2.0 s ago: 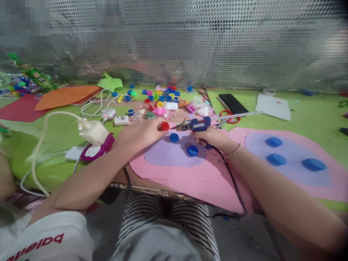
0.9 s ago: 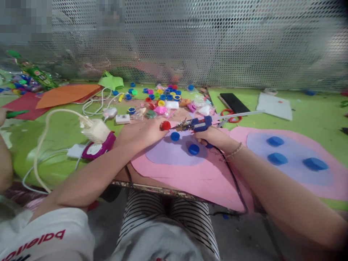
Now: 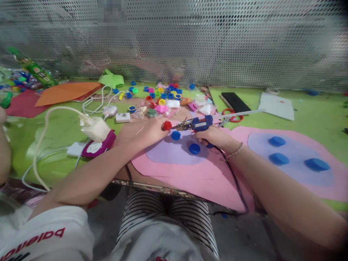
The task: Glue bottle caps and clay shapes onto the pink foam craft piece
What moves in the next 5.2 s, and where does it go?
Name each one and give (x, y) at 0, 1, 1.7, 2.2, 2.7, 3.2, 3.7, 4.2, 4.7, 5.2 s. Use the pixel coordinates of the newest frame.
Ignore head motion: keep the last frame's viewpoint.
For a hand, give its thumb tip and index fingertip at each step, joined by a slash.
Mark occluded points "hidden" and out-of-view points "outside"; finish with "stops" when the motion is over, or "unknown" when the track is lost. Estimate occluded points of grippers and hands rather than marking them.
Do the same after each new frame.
left hand: (169, 131)/(170, 130) (170, 130)/(169, 127) (171, 129)/(169, 123) (170, 129)/(169, 125) (169, 132)/(170, 128) (171, 133)/(172, 127) stops

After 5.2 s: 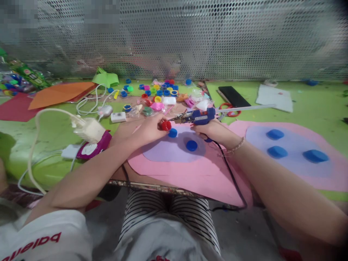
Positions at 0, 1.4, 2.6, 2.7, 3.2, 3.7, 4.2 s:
red bottle cap: (166, 125) (164, 125) (163, 123) (163, 123) (157, 115) (152, 133) (159, 147)
left hand: (168, 132)/(169, 124) (166, 132)/(166, 124) (166, 129)/(166, 122) (166, 129)/(166, 120) (162, 122)/(155, 113) (152, 141)/(151, 137) (161, 154)/(155, 148)

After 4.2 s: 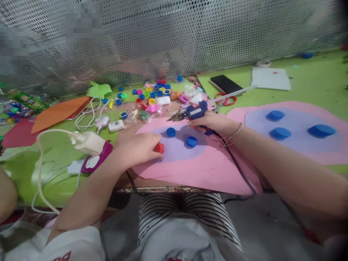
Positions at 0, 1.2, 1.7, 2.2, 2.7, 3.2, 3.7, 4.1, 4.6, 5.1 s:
blue hot glue gun: (196, 111) (196, 110) (194, 109) (196, 108) (196, 108) (196, 108) (195, 108) (196, 108) (213, 95) (208, 97)
left hand: (162, 156)/(156, 151) (164, 138)/(156, 138) (167, 143)/(163, 149) (164, 140)/(157, 149) (170, 145)/(160, 152) (171, 146)/(163, 151) (167, 147)/(162, 151) (168, 146)/(162, 151) (158, 97)/(157, 95) unknown
right hand: (188, 124)/(194, 129) (187, 122)/(194, 127) (188, 121)/(193, 127) (188, 120)/(192, 126) (188, 120)/(194, 125) (186, 120)/(195, 125) (187, 120)/(194, 126) (187, 120)/(192, 124) (199, 99)/(201, 106) (196, 103)/(201, 109)

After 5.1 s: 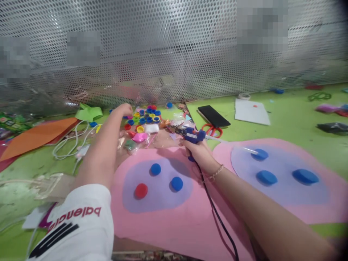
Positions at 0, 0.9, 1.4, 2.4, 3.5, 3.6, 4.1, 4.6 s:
blue hot glue gun: (192, 136) (190, 138) (187, 138) (188, 139) (187, 140) (187, 140) (188, 141) (185, 144)
red bottle cap: (127, 127) (126, 127) (125, 127) (134, 146) (131, 161) (132, 161) (132, 153) (129, 153)
right hand: (181, 141)/(186, 147) (178, 143)/(183, 149) (177, 146)/(179, 152) (177, 147)/(179, 152) (176, 148)/(179, 154) (176, 148)/(179, 154) (177, 148)/(179, 153) (174, 153)/(177, 158)

